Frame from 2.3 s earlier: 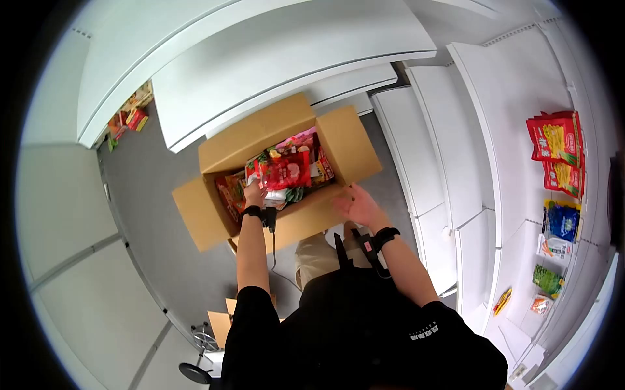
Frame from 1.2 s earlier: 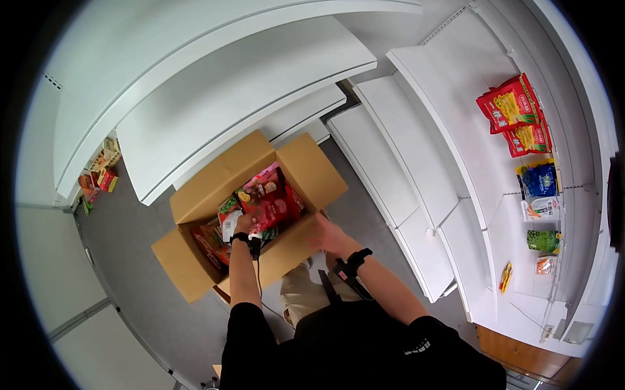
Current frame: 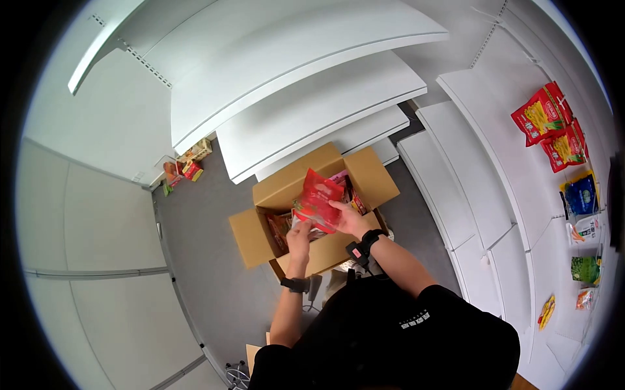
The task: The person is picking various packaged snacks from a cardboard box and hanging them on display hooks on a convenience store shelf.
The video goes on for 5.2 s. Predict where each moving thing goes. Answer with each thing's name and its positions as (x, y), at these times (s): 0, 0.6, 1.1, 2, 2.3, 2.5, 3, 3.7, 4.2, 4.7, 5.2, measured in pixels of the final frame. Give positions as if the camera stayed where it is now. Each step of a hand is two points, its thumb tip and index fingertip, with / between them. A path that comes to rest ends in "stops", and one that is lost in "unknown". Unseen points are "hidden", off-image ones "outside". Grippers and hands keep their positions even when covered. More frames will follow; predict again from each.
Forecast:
red strawberry candy bag: (318, 202) (333, 186) (348, 187) (443, 191) (479, 205) (499, 217) (522, 238) (555, 239) (571, 225) (572, 221) (573, 217)
left hand: (307, 221)/(313, 223) (318, 229)/(323, 228) (328, 224)/(329, 220) (419, 222)/(420, 219) (457, 232)/(458, 227) (479, 240)/(479, 235) (503, 253)/(504, 250) (539, 245)/(540, 241) (557, 227)/(556, 226) (558, 223)/(558, 221) (556, 216)/(556, 213)
right hand: (332, 201)/(326, 201) (351, 187)/(346, 181) (369, 191)/(363, 184) (471, 208)/(466, 198) (501, 225)/(498, 213) (518, 239)/(516, 228) (535, 259)/(533, 250) (564, 258)/(563, 251) (579, 242)/(578, 236) (581, 237)/(580, 232) (581, 232)/(581, 226)

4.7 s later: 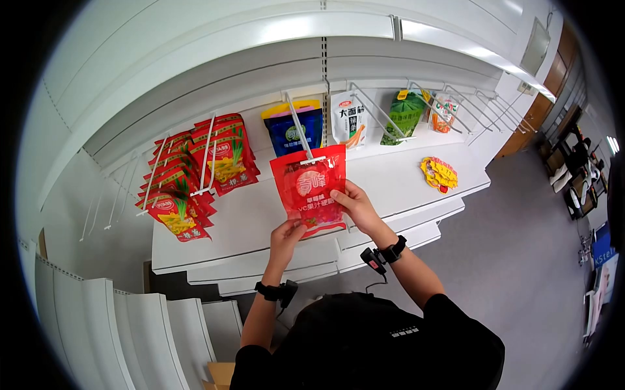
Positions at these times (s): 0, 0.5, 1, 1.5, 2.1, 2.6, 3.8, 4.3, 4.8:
red strawberry candy bag: (311, 190) (309, 181) (303, 165) (297, 146) (297, 145) (290, 152) stops
left hand: (304, 228)/(304, 221) (298, 222)/(296, 214) (285, 230)/(280, 218) (277, 229)/(271, 219) (280, 231)/(273, 223) (282, 244)/(275, 237) (272, 381)/(267, 377) outside outside
right hand: (335, 191)/(328, 185) (329, 182)/(323, 175) (324, 168)/(319, 159) (315, 148)/(312, 141) (317, 148)/(314, 141) (343, 156)/(340, 157) (277, 278)/(276, 280) (248, 361)/(249, 361) (236, 378)/(239, 380)

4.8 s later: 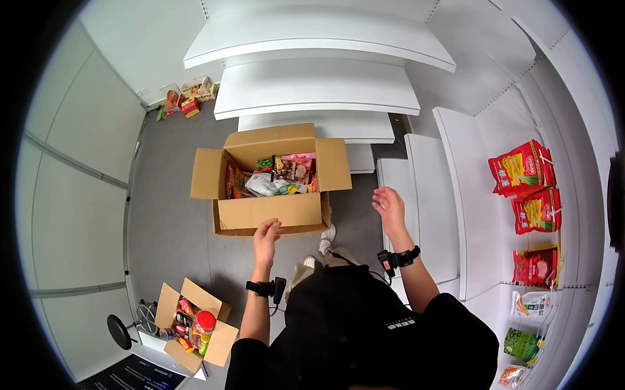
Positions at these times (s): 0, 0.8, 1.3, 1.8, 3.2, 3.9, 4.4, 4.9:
brown plum candy bag: (294, 170) (294, 170) (294, 170) (294, 170) (285, 164) (287, 169) (285, 162) (272, 152)
left hand: (276, 224)/(278, 221) (285, 188)/(285, 188) (272, 194)/(273, 195) (259, 189)/(258, 189) (269, 203)/(268, 202) (270, 207)/(269, 206) (270, 205)/(262, 203) (259, 182)/(249, 177)
right hand: (389, 189)/(381, 190) (355, 160)/(348, 166) (340, 158)/(333, 164) (318, 163)/(314, 170) (289, 166)/(292, 155) (288, 175)/(291, 170) (285, 168)/(289, 166) (277, 157)/(280, 154)

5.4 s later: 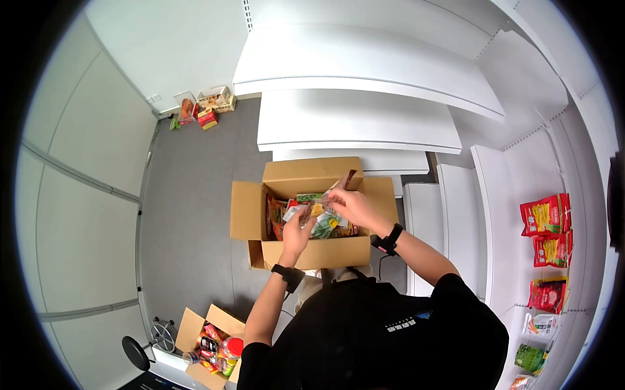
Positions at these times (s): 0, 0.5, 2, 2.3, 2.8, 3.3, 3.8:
brown plum candy bag: (325, 196) (324, 197) (432, 332) (407, 357) (418, 380) (451, 383) (479, 376)
left hand: (314, 219)/(306, 208) (312, 221)/(314, 219) (387, 342)/(390, 331) (374, 360)/(378, 356) (394, 378)/(394, 376) (432, 380)/(433, 378) (465, 372)/(464, 370)
right hand: (334, 205)/(332, 198) (351, 209)/(349, 204) (440, 341)/(437, 330) (420, 363)/(416, 354) (429, 385)/(426, 377) (454, 389)/(452, 382) (479, 384)/(478, 378)

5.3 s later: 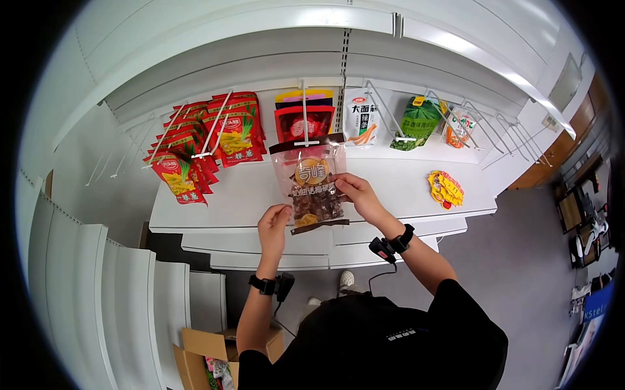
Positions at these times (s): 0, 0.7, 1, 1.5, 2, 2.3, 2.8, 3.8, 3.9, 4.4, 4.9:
brown plum candy bag: (311, 183) (308, 161) (308, 149) (306, 140) stops
left hand: (288, 209)/(290, 206) (276, 211)/(274, 203) (269, 219)/(266, 212) (262, 226)/(261, 219) (263, 232)/(263, 225) (264, 236)/(266, 231) (258, 264)/(261, 260) (275, 372)/(276, 367) (272, 380)/(272, 375) outside outside
right hand: (339, 181)/(329, 181) (331, 161)/(324, 162) (329, 147)/(322, 147) (326, 142)/(320, 140) (339, 148)/(333, 146) (355, 163)/(347, 162) (376, 197)/(369, 198) (362, 263)/(357, 265) (352, 269)/(347, 271) (280, 328)/(277, 328) (236, 367)/(235, 367)

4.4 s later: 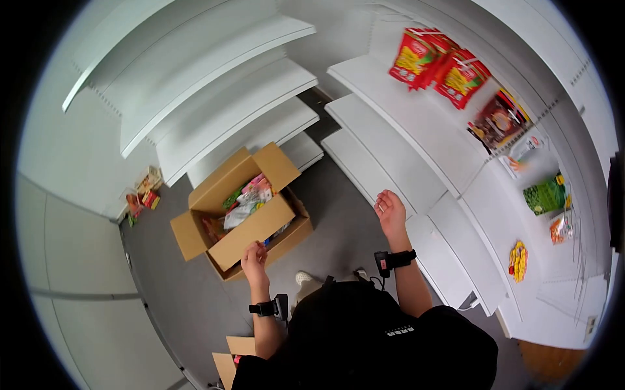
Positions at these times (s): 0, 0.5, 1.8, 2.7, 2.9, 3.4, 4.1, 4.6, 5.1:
green and yellow snack pouch with white back: (243, 210) (243, 210) (243, 210) (243, 210) (240, 213) (237, 215) (214, 201) (201, 187) (213, 186)
left hand: (253, 245)/(258, 243) (212, 257)/(217, 255) (203, 243)/(209, 243) (191, 269)/(196, 268) (193, 269)/(199, 269) (197, 267)/(203, 266) (190, 247)/(195, 246) (199, 215)/(186, 206) (211, 204)/(212, 198)
right hand: (391, 193)/(385, 193) (312, 187)/(309, 188) (264, 185)/(264, 193) (257, 196)/(260, 198) (255, 197)/(257, 201) (247, 199)/(247, 204) (212, 190)/(214, 192) (190, 166)/(188, 174) (213, 155)/(209, 159)

